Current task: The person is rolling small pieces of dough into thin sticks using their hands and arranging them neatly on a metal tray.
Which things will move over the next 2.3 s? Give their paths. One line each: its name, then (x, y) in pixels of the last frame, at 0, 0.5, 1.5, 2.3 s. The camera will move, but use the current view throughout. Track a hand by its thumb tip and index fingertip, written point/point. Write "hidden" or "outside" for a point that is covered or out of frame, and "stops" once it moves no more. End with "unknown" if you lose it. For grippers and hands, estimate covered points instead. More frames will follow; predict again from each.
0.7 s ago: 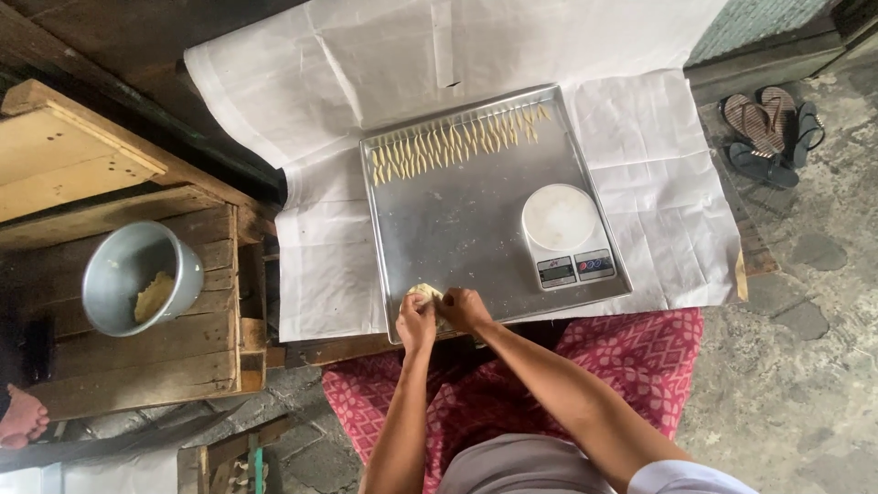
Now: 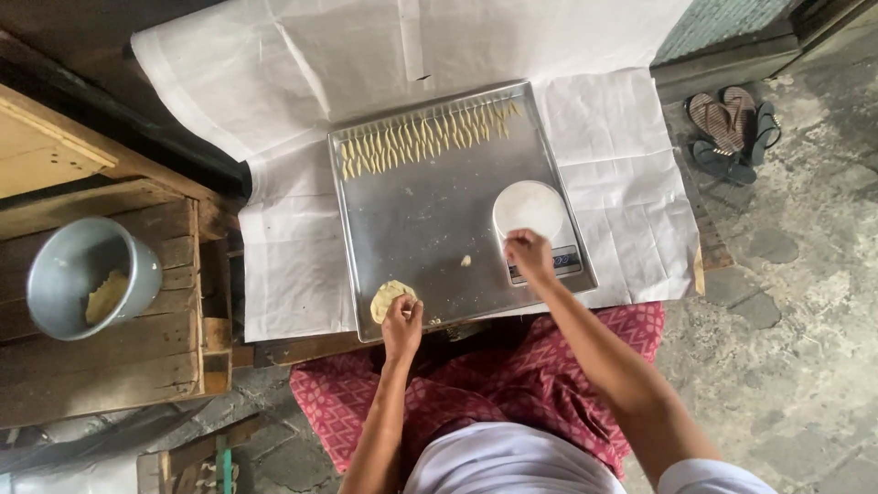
small piece of dough: (465, 261) hidden hidden (436, 295)
right hand: (501, 245)/(499, 242) (469, 273)/(464, 275) (414, 309)/(420, 312) (439, 298)/(438, 296)

